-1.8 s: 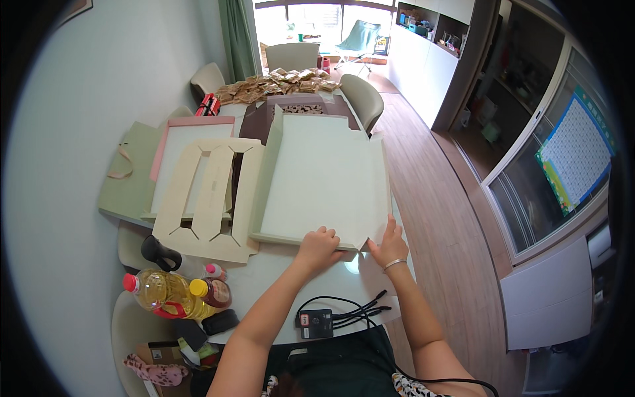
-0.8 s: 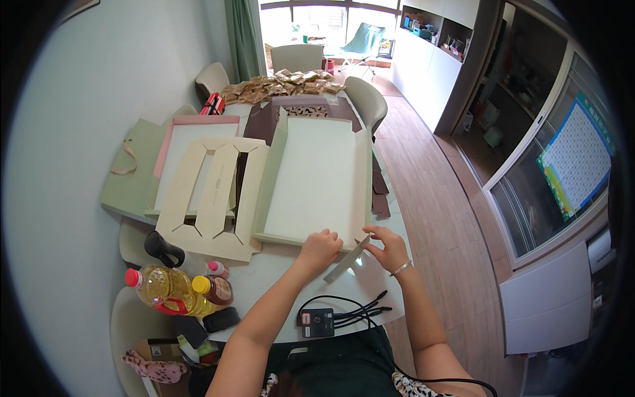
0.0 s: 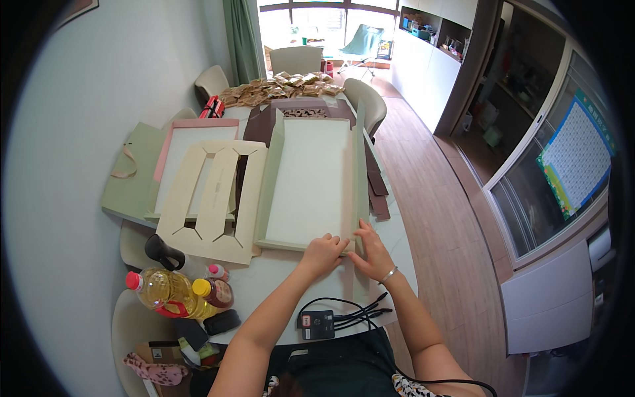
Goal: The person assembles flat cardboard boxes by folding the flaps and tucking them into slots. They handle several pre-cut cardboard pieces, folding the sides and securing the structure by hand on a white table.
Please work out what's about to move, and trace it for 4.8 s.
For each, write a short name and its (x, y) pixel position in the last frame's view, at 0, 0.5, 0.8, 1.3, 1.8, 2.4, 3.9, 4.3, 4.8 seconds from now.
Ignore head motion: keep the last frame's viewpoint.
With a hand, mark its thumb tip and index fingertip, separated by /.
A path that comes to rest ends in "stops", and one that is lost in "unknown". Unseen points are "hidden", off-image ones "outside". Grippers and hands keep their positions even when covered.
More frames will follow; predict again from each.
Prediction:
pale green cardboard box tray with white interior: (312, 183) (312, 182) (311, 183) (314, 184) (315, 185) (316, 187) (350, 200) (351, 198) (347, 193)
left hand: (340, 258)/(342, 247) (339, 257)/(347, 246) (340, 259)/(343, 251) (343, 263)/(343, 255) (363, 251)/(357, 248) (357, 269)/(357, 255) (277, 224)/(280, 228) (299, 240)/(296, 234) (308, 248)/(301, 245)
right hand: (350, 253)/(355, 240) (354, 215)/(364, 216) (351, 214)/(363, 210) (357, 216)/(370, 204) (363, 219)/(369, 186) (363, 225)/(367, 194) (328, 254)/(321, 233) (326, 252)/(318, 232) (320, 242)/(323, 238)

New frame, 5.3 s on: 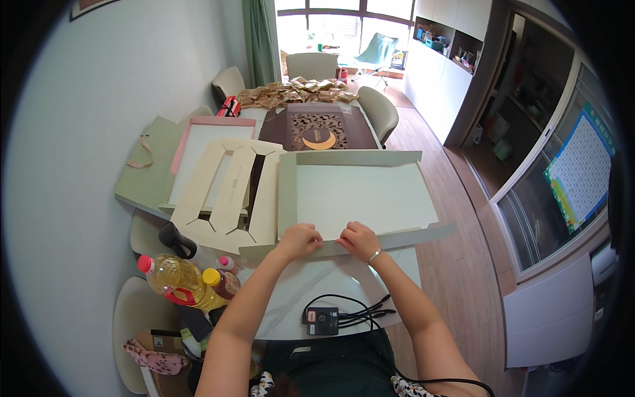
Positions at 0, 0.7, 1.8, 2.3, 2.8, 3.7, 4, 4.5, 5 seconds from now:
pale green cardboard box tray with white interior: (357, 198) (358, 204) (355, 210) stops
left hand: (321, 245)/(319, 243) (345, 250)/(342, 248) (345, 249)/(338, 250) (345, 251)/(336, 251) (337, 268)/(337, 257) (341, 266)/(334, 260) (342, 265)/(335, 259) (347, 263)/(345, 253) (357, 260)/(354, 252)
right hand: (337, 240)/(345, 239) (348, 245)/(362, 244) (383, 233)/(386, 237) (357, 270)/(361, 259) (362, 263)/(360, 257) (349, 263)/(362, 251) (347, 263)/(357, 252) (363, 257)/(375, 246) (375, 256)/(386, 245)

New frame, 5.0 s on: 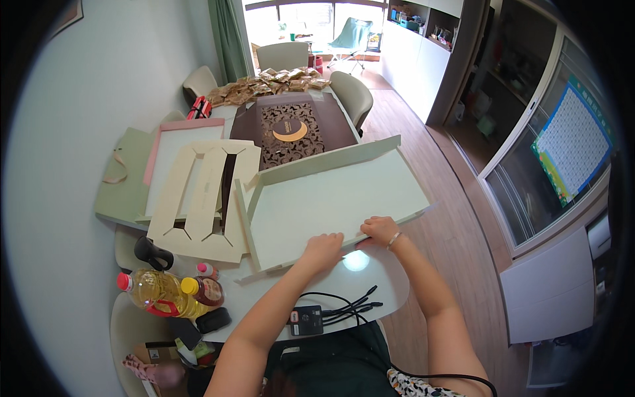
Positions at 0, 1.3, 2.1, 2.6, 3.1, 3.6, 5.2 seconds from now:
pale green cardboard box tray with white interior: (332, 203) (325, 202) (330, 199) (321, 200) (315, 200) (318, 198) (339, 189)
left hand: (339, 253)/(335, 245) (338, 251)/(332, 245) (316, 277)/(314, 267) (291, 284)/(295, 278) (299, 280)/(299, 275) (298, 252)/(301, 254) (294, 187)/(275, 178)
right hand: (358, 247)/(369, 234) (365, 240)/(371, 228) (324, 264)/(327, 260) (322, 270)/(331, 259) (335, 267)/(341, 256) (341, 270)/(344, 260) (345, 256)/(350, 259)

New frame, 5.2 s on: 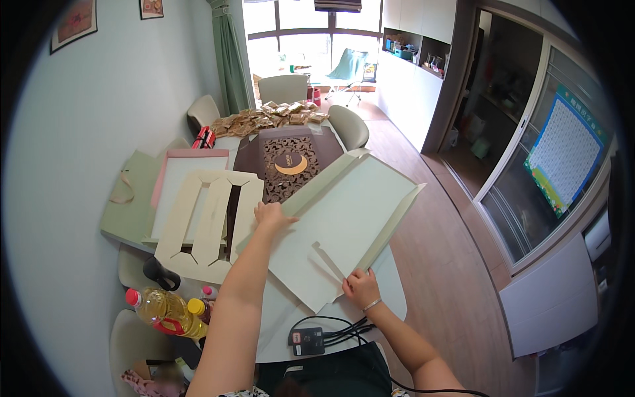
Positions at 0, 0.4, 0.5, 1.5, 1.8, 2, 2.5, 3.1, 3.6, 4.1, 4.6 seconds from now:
pale green cardboard box tray with white interior: (337, 218) (338, 213) (334, 201) (294, 213) (293, 215) (293, 214) (294, 212) (295, 209) (297, 207) stops
left hand: (294, 217)/(276, 209) (285, 225)/(277, 217) (280, 224)/(270, 218) (264, 269)/(263, 249) (267, 273)/(270, 258) (259, 290)/(270, 283) (286, 269)/(284, 269) (292, 267)/(297, 261) (290, 268)/(298, 266) (282, 267)/(292, 265) (287, 269)/(295, 253)
right hand: (344, 281)/(349, 284) (351, 284)/(356, 287) (355, 280)/(360, 282) (350, 256)/(349, 258) (349, 259)/(344, 258) (345, 261)/(345, 260) (340, 264)/(345, 261) (330, 268)/(332, 265) (335, 265)/(337, 264) (334, 261)/(337, 261) (339, 258)/(338, 252)

